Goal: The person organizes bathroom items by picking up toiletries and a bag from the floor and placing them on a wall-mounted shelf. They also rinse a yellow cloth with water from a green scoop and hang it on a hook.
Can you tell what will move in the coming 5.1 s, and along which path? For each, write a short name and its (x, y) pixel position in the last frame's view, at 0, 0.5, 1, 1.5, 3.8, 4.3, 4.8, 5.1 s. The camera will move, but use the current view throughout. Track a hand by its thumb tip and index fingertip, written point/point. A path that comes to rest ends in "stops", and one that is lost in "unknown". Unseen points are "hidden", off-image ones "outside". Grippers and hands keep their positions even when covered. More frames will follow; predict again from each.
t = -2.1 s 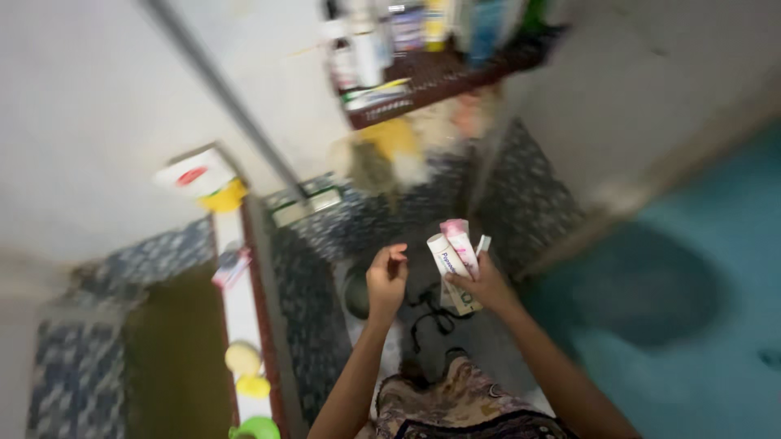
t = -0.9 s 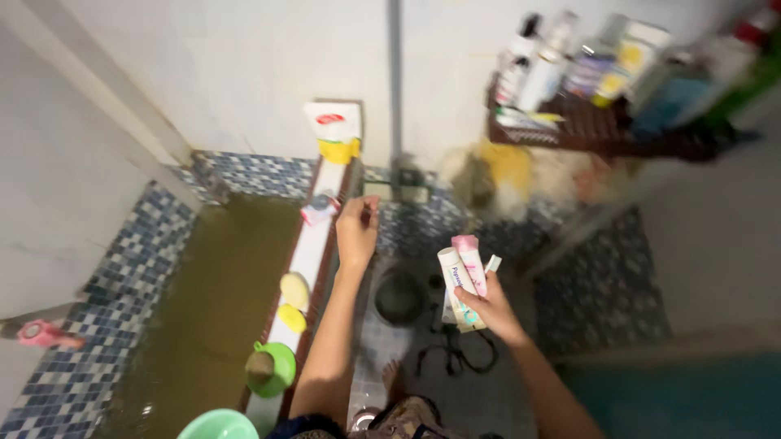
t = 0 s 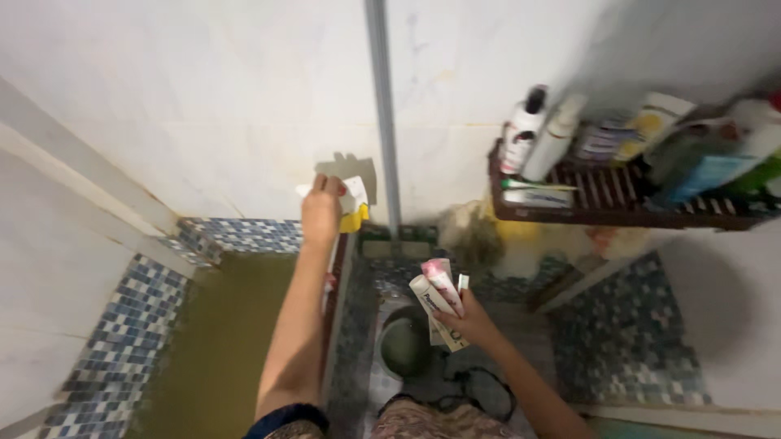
bunch of toothpaste tubes and toothbrush: (441, 302) (553, 324) (641, 318) (643, 318) outside (772, 208) (713, 252) (654, 277)
white and yellow refill pouch: (344, 202) (524, 228) (689, 166) (669, 166) hidden hidden outside hidden
left hand: (333, 194)/(340, 189) (534, 179)/(543, 170) (735, 121)/(755, 111) (724, 132)/(735, 121) unknown
right hand: (436, 314)/(444, 291) (551, 337)/(556, 308) (643, 331)/(645, 307) (643, 331)/(644, 309) outside (765, 246)/(770, 197) (710, 278)/(703, 232) (657, 291)/(635, 254)

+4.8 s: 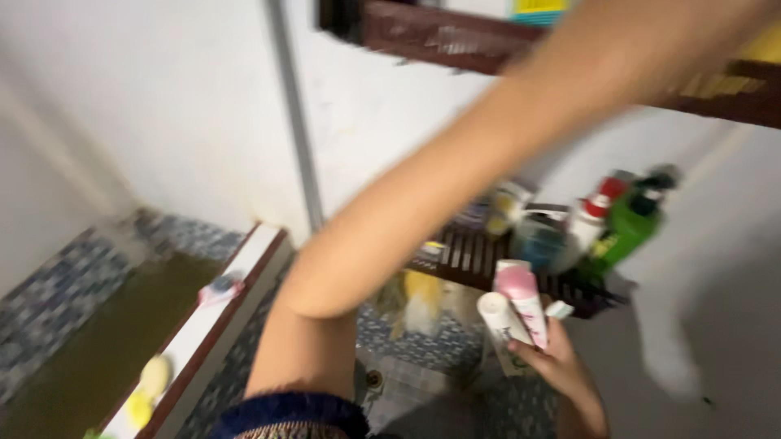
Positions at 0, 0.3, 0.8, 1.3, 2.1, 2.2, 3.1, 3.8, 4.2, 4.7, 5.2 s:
bunch of toothpaste tubes and toothbrush: (517, 320) (464, 332) (360, 346) (313, 327) (351, 337) (364, 341) (452, 347) (438, 355) (332, 348) (271, 341) (300, 344)
pink soap packet with gray soap: (221, 290) (221, 290) (221, 290) (221, 290) (221, 290) (221, 290) (221, 290) (221, 290) (221, 290) (224, 296) (244, 291)
white Ciptadent toothpaste tube: (426, 255) (426, 255) (426, 255) (426, 255) (426, 255) (426, 255) (457, 266) stops
green and yellow toothbrush: (418, 236) (418, 236) (418, 236) (418, 236) (418, 236) (418, 236) (467, 257) stops
right hand: (508, 341)/(516, 301) (459, 343)/(457, 309) (356, 354)/(357, 323) (307, 336)/(317, 316) (342, 349)/(361, 328) (358, 353)/(376, 328) (447, 359)/(458, 337) (434, 364)/(441, 347) (330, 358)/(334, 333) (267, 351)/(278, 325) (296, 355)/(307, 332)

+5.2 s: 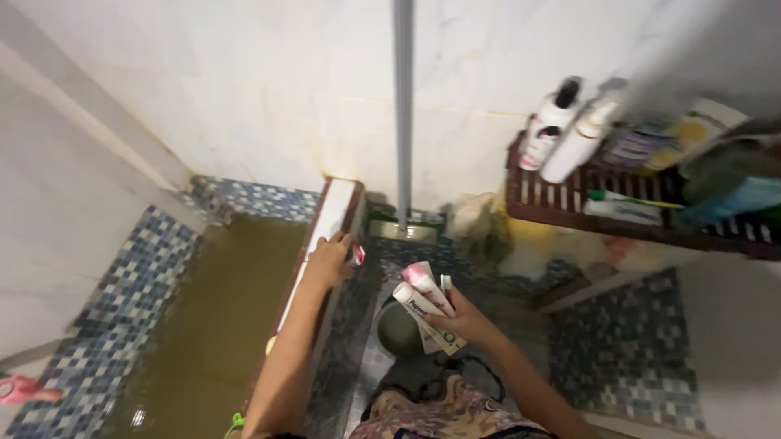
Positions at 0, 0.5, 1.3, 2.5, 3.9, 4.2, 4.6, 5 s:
bunch of toothpaste tubes and toothbrush: (427, 305) (508, 322) (537, 311) (456, 316) (378, 341) (384, 337) (393, 329) (418, 318)
pink soap packet with gray soap: (355, 254) (554, 194) (560, 194) (545, 189) stops
small yellow soap bar: (273, 380) (273, 380) (273, 380) (273, 380) (273, 380) (264, 377) (272, 341) (282, 335)
left hand: (349, 273)/(356, 241) (532, 216)/(567, 180) (545, 216)/(581, 194) (328, 289)/(318, 255) (285, 367)/(266, 364) (275, 370)/(259, 365) (284, 341)/(265, 333) (296, 340)/(273, 326)
right hand: (429, 318)/(429, 291) (510, 336)/(515, 304) (540, 329)/(540, 295) (461, 327)/(454, 300) (382, 351)/(372, 323) (387, 349)/(377, 320) (398, 341)/(390, 314) (420, 335)/(414, 301)

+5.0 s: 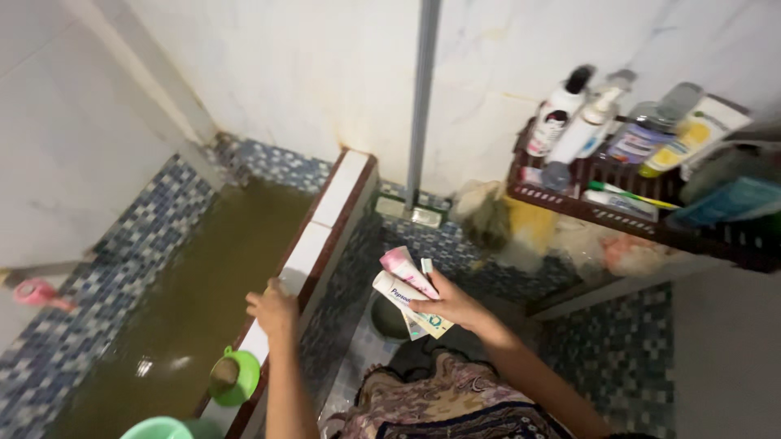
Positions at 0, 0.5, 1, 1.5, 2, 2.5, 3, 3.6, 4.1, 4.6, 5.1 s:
bunch of toothpaste tubes and toothbrush: (411, 290) (472, 290) (517, 295) (533, 290) (533, 291) (533, 290) (531, 284) (481, 287) (359, 326) (328, 340) (370, 302)
small yellow soap bar: (281, 287) (293, 281) (515, 168) (562, 170) hidden hidden hidden (549, 176) stops
cream oval soap bar: hidden hidden (530, 166) (581, 164) (577, 166) (575, 168) (568, 165) (560, 160) stops
green funnel holding a brown stone: (233, 377) (233, 377) (233, 377) (233, 377) (233, 377) (233, 377) (233, 377) (233, 377) (233, 377) (246, 382) (259, 361)
left hand: (293, 297)/(274, 281) (303, 290)/(292, 273) (505, 193)/(539, 163) (560, 172)/(595, 156) (558, 165)/(586, 152) (568, 157)/(580, 136) (579, 185)/(588, 158) (412, 235)/(408, 228) (253, 374)/(236, 360) (252, 380)/(226, 369) (260, 357)/(236, 350)
right hand: (411, 305)/(411, 275) (472, 305)/(474, 278) (518, 311)/(524, 282) (534, 307)/(540, 276) (534, 308)/(540, 276) (534, 305)/(540, 275) (531, 300)/(537, 275) (478, 295)/(477, 274) (358, 333)/(355, 313) (325, 348)/(322, 323) (369, 314)/(372, 286)

